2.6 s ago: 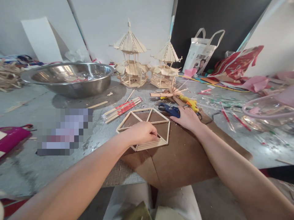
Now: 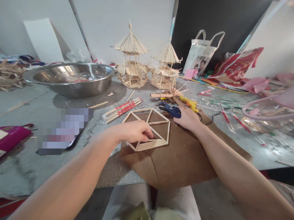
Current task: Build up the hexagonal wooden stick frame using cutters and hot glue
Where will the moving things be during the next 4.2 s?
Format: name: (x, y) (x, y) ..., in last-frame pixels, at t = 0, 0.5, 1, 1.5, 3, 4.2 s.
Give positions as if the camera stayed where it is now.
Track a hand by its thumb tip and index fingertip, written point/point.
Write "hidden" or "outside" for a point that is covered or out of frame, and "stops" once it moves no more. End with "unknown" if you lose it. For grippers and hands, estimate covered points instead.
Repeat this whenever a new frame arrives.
short wooden stick: (151, 140) (152, 123) (148, 111) (145, 107) (155, 115) (153, 115)
left hand: (148, 141)/(153, 141) (151, 126)/(152, 126) (153, 111)/(148, 113) (150, 110)/(146, 109) (157, 118)/(155, 120) (155, 119)/(156, 118)
right hand: (174, 118)/(177, 109) (175, 117)/(176, 104) (173, 118)/(173, 103) (170, 121)/(170, 107) stops

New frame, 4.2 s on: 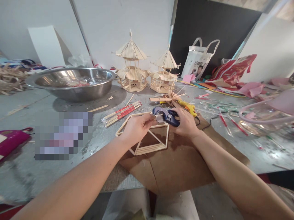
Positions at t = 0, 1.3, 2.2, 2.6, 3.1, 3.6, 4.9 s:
blue-handled cutters: (166, 115) (168, 113) (171, 109) stops
short wooden stick: (153, 119) (155, 120) (152, 141) (153, 140) (152, 142) stops
left hand: (154, 123)/(155, 121) (158, 122)/(157, 125) (151, 143)/(152, 143) (150, 142)/(153, 146) (153, 142)/(152, 147) (153, 144)/(152, 146) (154, 145)/(152, 146)
right hand: (170, 124)/(169, 112) (170, 121)/(171, 114) (173, 119)/(174, 107) stops

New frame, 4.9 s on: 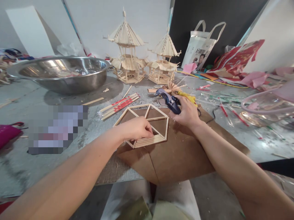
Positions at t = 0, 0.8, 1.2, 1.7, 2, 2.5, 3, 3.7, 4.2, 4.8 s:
blue-handled cutters: (170, 101) (169, 101) (169, 101) (169, 101) (169, 101) (169, 101) (170, 101) (168, 103) (166, 107) (165, 107)
short wooden stick: (151, 136) (150, 137) (150, 137) (150, 137) (150, 137) (150, 137) (148, 137) (154, 118) (154, 111) (153, 113)
left hand: (153, 137)/(150, 139) (153, 137)/(150, 139) (153, 137)/(150, 140) (153, 138)/(150, 139) (153, 138)/(150, 138) (153, 138)/(150, 138) (149, 138)/(146, 139) (156, 119)/(154, 121) (156, 115)/(155, 118) (156, 116)/(154, 121)
right hand: (172, 112)/(173, 98) (172, 111)/(173, 98) (172, 112)/(173, 97) (172, 111)/(173, 98) (172, 111)/(173, 99) (172, 112)/(173, 99) (172, 112)/(173, 99) (171, 113)/(171, 100) (169, 116)/(168, 102) (169, 116)/(168, 102)

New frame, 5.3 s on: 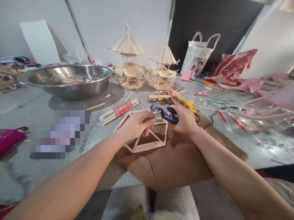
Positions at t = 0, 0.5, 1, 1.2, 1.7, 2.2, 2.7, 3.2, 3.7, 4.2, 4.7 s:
blue-handled cutters: (165, 112) (164, 112) (166, 111) (171, 105) (170, 107) stops
short wooden stick: (153, 119) (152, 119) (154, 120) (154, 119) (151, 137) (151, 139) (152, 138) (151, 141) stops
left hand: (156, 122)/(154, 126) (156, 121)/(155, 125) (158, 121)/(156, 125) (155, 123)/(154, 127) (149, 140)/(150, 140) (150, 141)/(150, 143) (151, 141)/(149, 143) stops
right hand: (169, 121)/(169, 109) (169, 121)/(168, 111) (169, 119)/(171, 112) (172, 115)/(175, 105) (171, 117)/(173, 105) stops

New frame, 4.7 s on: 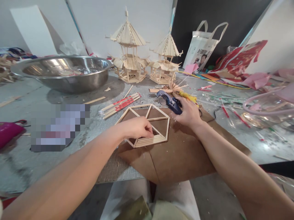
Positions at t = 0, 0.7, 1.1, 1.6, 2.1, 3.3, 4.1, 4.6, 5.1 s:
blue-handled cutters: (171, 102) (171, 102) (170, 102) (170, 102) (171, 102) (168, 107) (165, 107) (166, 107) (168, 105)
short wooden stick: (152, 136) (152, 136) (152, 136) (152, 136) (153, 123) (154, 109) (149, 110) (155, 107) (154, 112)
left hand: (153, 137)/(150, 138) (156, 135)/(147, 139) (156, 136)/(147, 139) (155, 136)/(148, 138) (157, 122)/(155, 125) (155, 112)/(153, 114) (148, 105)/(150, 104) (156, 111)/(153, 112) (156, 114)/(156, 118)

